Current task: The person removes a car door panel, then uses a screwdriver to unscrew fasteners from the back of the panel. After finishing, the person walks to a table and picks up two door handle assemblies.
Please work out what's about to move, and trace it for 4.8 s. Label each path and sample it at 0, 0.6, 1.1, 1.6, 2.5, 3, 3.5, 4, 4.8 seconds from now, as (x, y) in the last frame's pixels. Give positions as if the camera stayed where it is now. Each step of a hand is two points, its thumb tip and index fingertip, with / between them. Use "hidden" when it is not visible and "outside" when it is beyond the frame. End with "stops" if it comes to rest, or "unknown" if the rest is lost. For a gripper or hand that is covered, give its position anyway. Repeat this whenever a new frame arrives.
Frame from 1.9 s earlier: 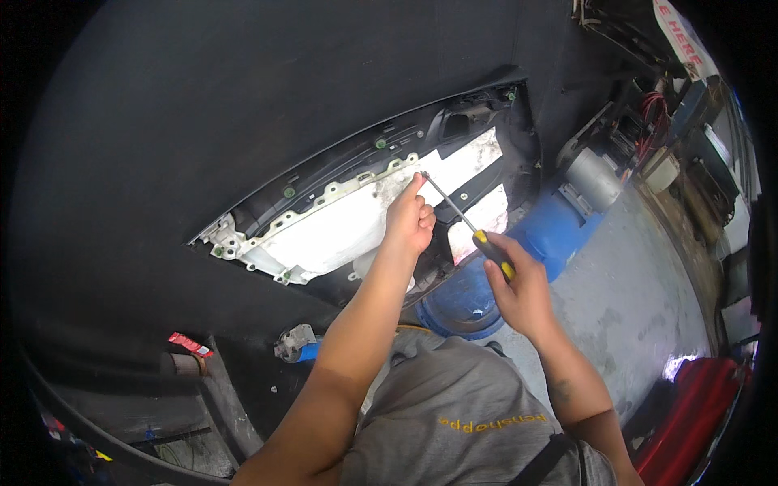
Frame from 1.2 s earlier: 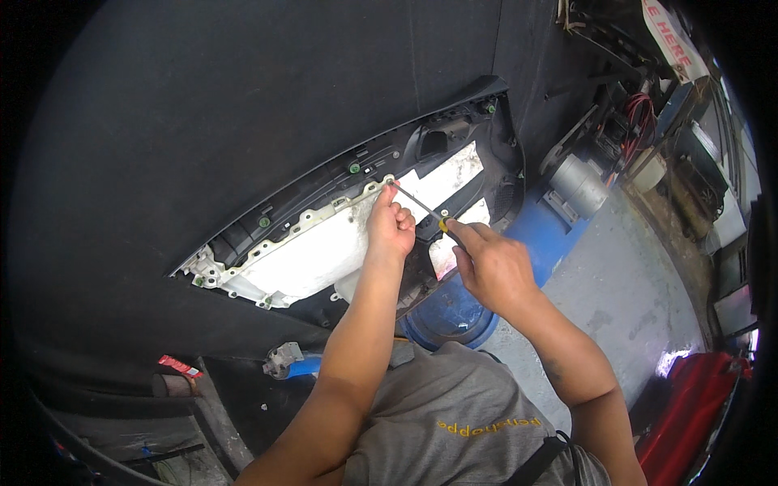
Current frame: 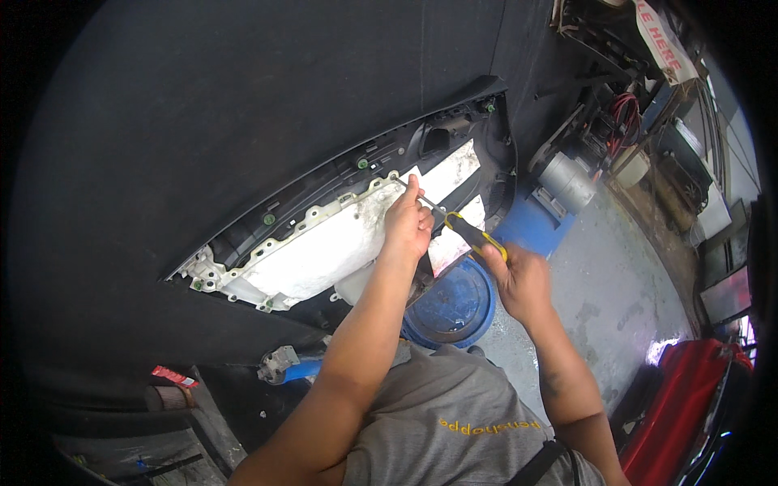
black and yellow screwdriver: (451, 219) (451, 216) (450, 213) (451, 211) (449, 211) (502, 253) (502, 277) (461, 306) (490, 257)
left hand: (410, 179)/(423, 188) (406, 181)/(420, 185) (403, 183)/(415, 183) (403, 179)/(414, 183) (399, 178)/(409, 181) (395, 235)/(390, 216) (393, 240)/(394, 230) (438, 275)/(467, 276) (452, 292)/(449, 268)
right hand: (490, 267)/(499, 248) (483, 246)/(497, 234) (490, 254)/(488, 228) (487, 245)/(477, 213) (472, 229)/(469, 217) (531, 276)/(518, 267) (498, 320)/(494, 293) (471, 325)/(480, 315) (464, 286)/(476, 284)

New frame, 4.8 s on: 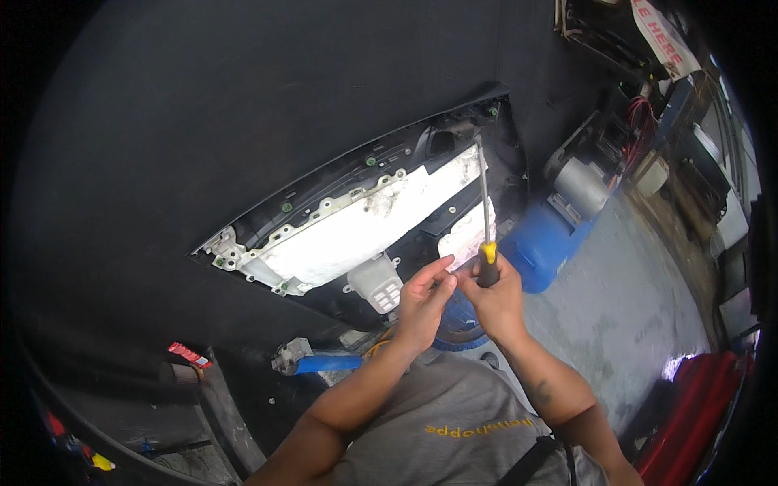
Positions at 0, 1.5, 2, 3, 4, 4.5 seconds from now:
black and yellow screwdriver: (487, 247) (450, 274) (419, 227) (411, 223) (421, 223) (419, 225)
small metal screw: (451, 273) (375, 226) (374, 185) stops
left hand: (451, 279)/(451, 258) (364, 222)/(373, 219) (360, 186)/(373, 184) (381, 195)/(395, 193) (383, 192)/(396, 191) (382, 195)/(390, 194)
right hand: (463, 273)/(474, 272) (474, 302)/(470, 277) (435, 260)/(432, 235) (429, 245)/(435, 226) (459, 249)/(470, 257) (451, 263)/(468, 254)

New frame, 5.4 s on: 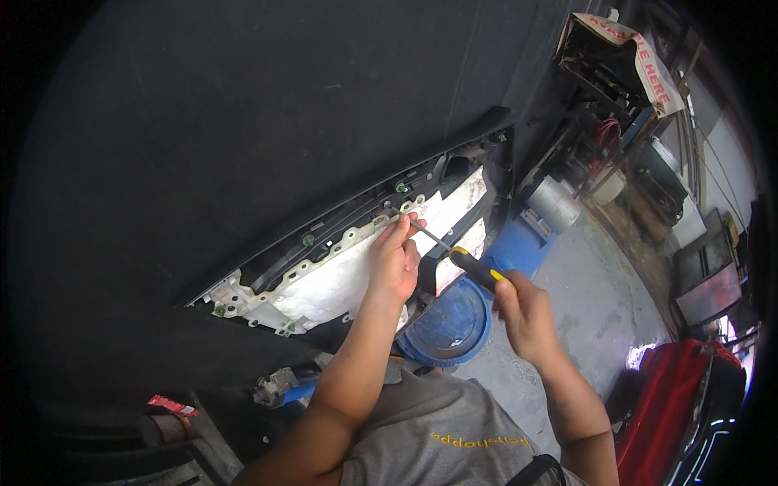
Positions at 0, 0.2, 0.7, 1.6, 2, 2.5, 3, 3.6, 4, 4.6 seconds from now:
black and yellow screwdriver: (456, 254) (455, 253) (450, 255) (451, 259) (449, 257) (475, 258) (531, 307) (475, 341) (469, 342) (456, 345)
left hand: (402, 216)/(413, 218) (402, 215)/(412, 217) (400, 213)/(409, 216) (401, 214)/(406, 219) (399, 212)/(403, 216) (405, 257)/(402, 248) (409, 307)/(400, 295) (388, 271)/(402, 277) (383, 266)/(395, 260) (381, 266)/(391, 261)
right hand: (493, 290)/(496, 283) (486, 289)/(501, 270) (482, 296)/(491, 274) (479, 289)/(480, 274) (468, 300)/(475, 270) (507, 278)/(496, 274) (512, 350)/(508, 323) (483, 377)/(486, 353) (476, 380)/(478, 355) (471, 376)/(474, 354)

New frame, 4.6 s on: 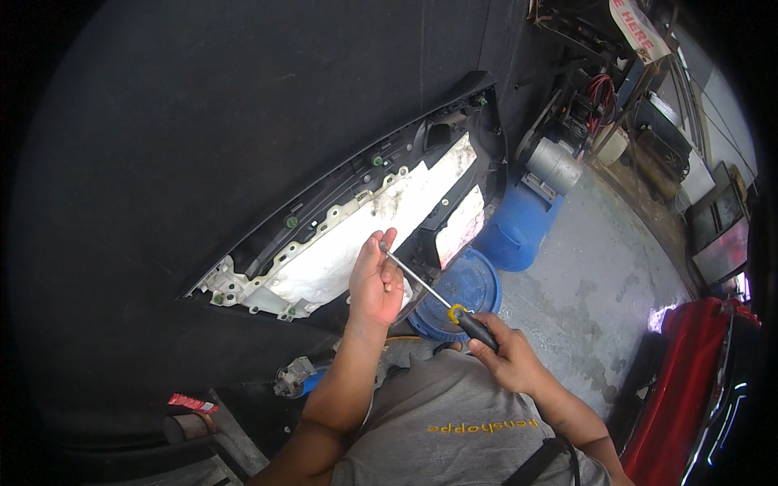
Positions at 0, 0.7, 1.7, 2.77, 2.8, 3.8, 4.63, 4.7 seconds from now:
black and yellow screwdriver: (455, 312) (451, 311) (419, 276) (420, 258) (420, 258) (413, 263) (405, 272) (403, 273)
small metal screw: (383, 247) (376, 245) (347, 221) (344, 215) (344, 215) (338, 215) stops
left hand: (371, 240)/(380, 235) (364, 241)/(370, 232) (338, 227)/(350, 220) (334, 220)/(345, 221) (334, 221)/(345, 221) (347, 223)/(359, 214) (346, 224)/(358, 223) (346, 223)/(357, 224)
right hand: (472, 344)/(475, 321) (470, 343)/(464, 328) (442, 314)/(444, 281) (451, 291)/(441, 258) (451, 292)/(441, 258) (440, 283)/(436, 275) (446, 324)/(441, 295) (451, 330)/(433, 306)

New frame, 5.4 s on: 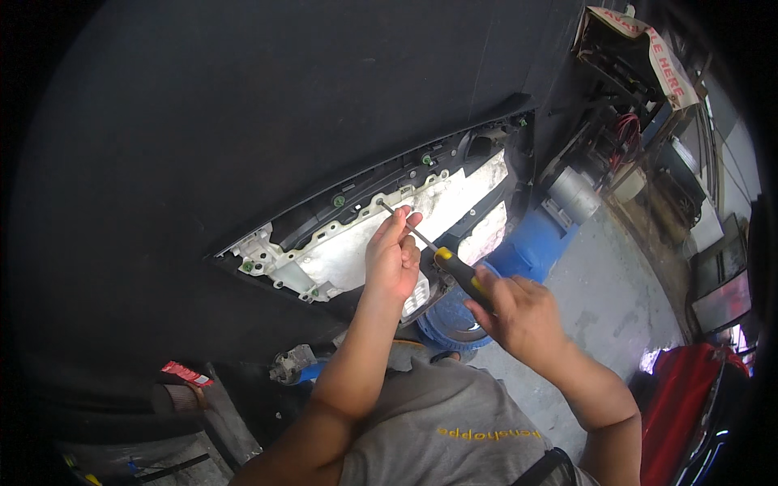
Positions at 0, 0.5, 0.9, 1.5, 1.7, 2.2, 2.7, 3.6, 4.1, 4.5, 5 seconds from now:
left hand: (397, 212)/(406, 210) (391, 209)/(403, 209) (391, 207)/(402, 207) (390, 207)/(401, 206) (389, 206)/(400, 207) (390, 206)/(399, 206) (388, 205)/(397, 205) (380, 201)/(390, 205) (385, 204)/(392, 205) (385, 199)/(391, 205) (365, 206)/(385, 211)
right hand: (468, 309)/(480, 270) (482, 278)/(487, 271) (477, 287)/(488, 265) (476, 286)/(482, 257) (468, 292)/(476, 264) (477, 277)/(472, 264) (473, 278)/(473, 260) (466, 270)/(458, 271) (464, 289)/(465, 258) (466, 288)/(463, 256) (457, 277)/(462, 258)

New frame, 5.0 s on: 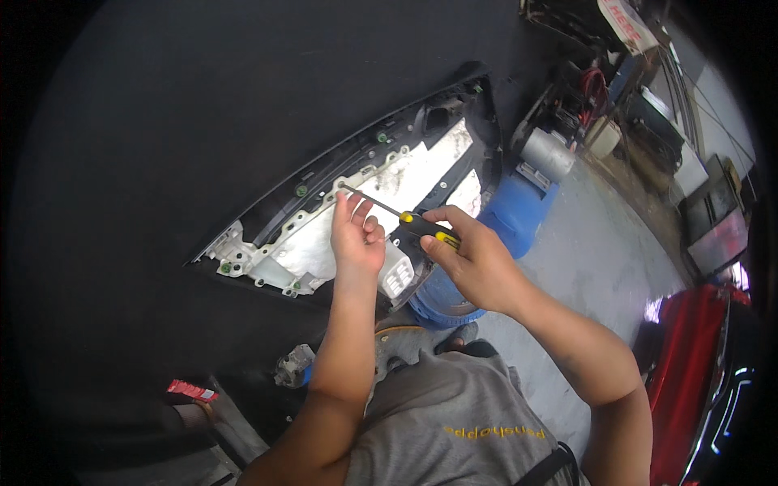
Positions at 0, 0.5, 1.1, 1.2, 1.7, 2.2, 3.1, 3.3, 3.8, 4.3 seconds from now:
black and yellow screwdriver: (406, 217) (426, 225) (464, 253) (462, 243) (490, 266) (503, 267) (461, 197) (455, 183) (468, 177) (458, 175)
black car door panel with white padding: (378, 204) (378, 204) (399, 213) (396, 219) (398, 238) (399, 254) (369, 230) (368, 230) (381, 234) (375, 214)
left hand: (337, 192)/(357, 195) (337, 235)/(358, 228) (375, 238)/(406, 231) (360, 260)/(372, 267) (240, 260)/(255, 274) (222, 310)/(236, 306) (215, 301)/(231, 305) (219, 319)/(212, 287) (219, 328)/(206, 304) (213, 297)/(233, 292)
right hand: (430, 243)/(435, 225) (458, 257)/(460, 231) (465, 262)/(465, 253) (455, 252)/(456, 240) (471, 266)/(502, 269) (500, 253)/(495, 257) (445, 193)/(444, 200) (440, 180)/(437, 182) (450, 174)/(450, 178) (440, 173)/(444, 179)

